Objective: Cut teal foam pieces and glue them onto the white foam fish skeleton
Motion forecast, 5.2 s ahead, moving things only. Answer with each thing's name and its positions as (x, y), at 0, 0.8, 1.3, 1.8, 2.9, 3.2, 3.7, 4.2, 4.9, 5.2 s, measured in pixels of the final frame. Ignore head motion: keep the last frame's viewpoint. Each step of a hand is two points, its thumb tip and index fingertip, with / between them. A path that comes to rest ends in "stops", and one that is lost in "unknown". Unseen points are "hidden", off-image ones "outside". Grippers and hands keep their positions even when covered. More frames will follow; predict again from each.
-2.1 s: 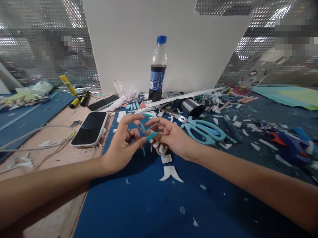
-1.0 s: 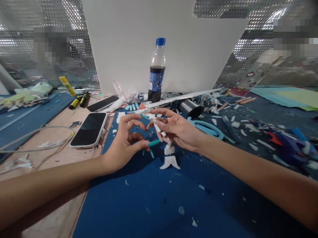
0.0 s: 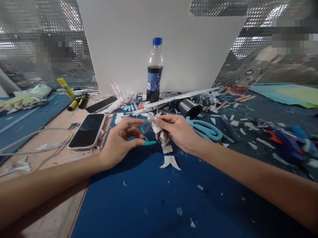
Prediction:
white foam fish skeleton: (165, 143) (160, 162) (144, 148) (146, 153) (148, 157) (150, 161) (148, 163) stops
light blue scissors: (196, 126) (196, 126) (196, 126) (196, 126) (196, 126) (196, 126) (188, 127) (176, 121) (171, 132) (171, 132)
left hand: (147, 141)/(143, 123) (142, 164)/(143, 170) (141, 134)/(140, 136) (143, 134)/(140, 135) (147, 140)/(143, 143) (150, 144)/(146, 146) (148, 139)/(146, 142) (146, 133)/(144, 141) (145, 136)/(145, 140) (146, 137)/(145, 140)
right hand: (153, 119)/(147, 120) (143, 137)/(138, 139) (151, 123)/(155, 134) (149, 123)/(167, 137) (147, 129)/(157, 138) (144, 131)/(157, 141) (200, 136)/(205, 134) (179, 130)/(181, 128) (175, 137)/(180, 134) (177, 136)/(180, 133)

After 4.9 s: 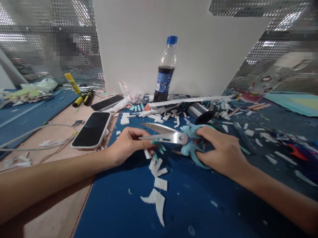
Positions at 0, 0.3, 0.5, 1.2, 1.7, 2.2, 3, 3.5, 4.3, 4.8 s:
light blue scissors: (186, 139) (185, 139) (185, 138) (185, 139) (187, 138) (186, 140) (184, 142) (183, 142) (186, 133) (191, 132)
right hand: (188, 144)/(193, 141) (190, 143)/(193, 141) (191, 142)/(193, 140) (192, 142)/(194, 141) (200, 139)/(200, 145) unknown

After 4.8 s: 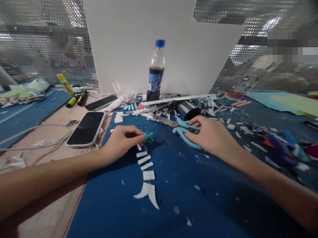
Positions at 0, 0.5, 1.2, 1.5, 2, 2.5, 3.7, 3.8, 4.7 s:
light blue scissors: (178, 127) (178, 122) (176, 126) (179, 124) (170, 138) (172, 134) (172, 136) (171, 136) (180, 129)
right hand: (183, 132)/(189, 126) (177, 131)/(184, 130) (179, 130)/(183, 128) (184, 130)/(188, 124) (173, 140)/(179, 138) (176, 135)/(183, 137) (179, 135)/(183, 139) (180, 134)/(185, 141) (186, 134)/(190, 129)

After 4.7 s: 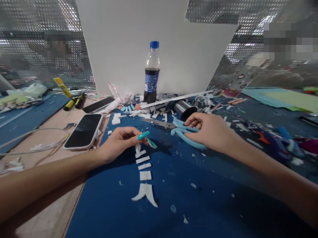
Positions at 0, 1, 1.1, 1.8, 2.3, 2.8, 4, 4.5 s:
white foam fish skeleton: (144, 167) (150, 182) (149, 182) (147, 181) (147, 179) (144, 176) (145, 169) (139, 173)
left hand: (143, 137)/(143, 141) (155, 148)/(148, 159) (156, 150)/(150, 160) (157, 147)/(151, 162) (153, 141)/(147, 156) (148, 136)/(144, 148) (144, 131)/(141, 147) (152, 141)/(144, 153)
right hand: (182, 133)/(186, 128) (167, 148)/(164, 158) (161, 159)/(159, 162) (151, 147)/(156, 154) (153, 143)/(152, 154) (155, 139)/(159, 148) (159, 139)/(165, 156) (158, 141)/(170, 156)

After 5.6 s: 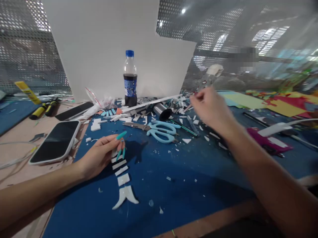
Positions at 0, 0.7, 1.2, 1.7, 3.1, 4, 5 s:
white foam fish skeleton: (121, 171) (118, 171) (117, 170) (117, 166) stops
dark blue hot glue gun: hidden hidden (170, 104) (154, 122) hidden (154, 122) (154, 121)
left hand: (124, 138)/(118, 150) (120, 136)/(115, 148) (118, 134)/(113, 149) (119, 133)/(115, 147) stops

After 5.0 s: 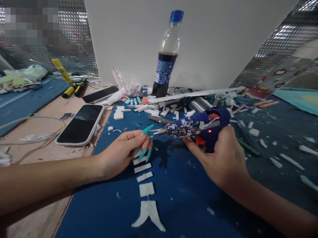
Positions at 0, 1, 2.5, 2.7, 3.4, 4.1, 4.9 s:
white foam fish skeleton: (145, 177) (144, 183) (141, 172) (146, 168) (150, 160) stops
dark blue hot glue gun: (202, 125) (308, 136) (291, 145) stops
left hand: (149, 132)/(143, 151) (150, 135)/(144, 151) (144, 124)/(138, 144) (143, 125)/(138, 145) (142, 126)/(140, 140) (147, 129)/(144, 142) (147, 130)/(142, 144)
right hand: (184, 136)/(203, 127) (286, 126)/outside (164, 114)/(161, 122) (169, 108)/(167, 118) (154, 120)/(156, 120) (150, 127)/(149, 122) (151, 127)/(149, 123)

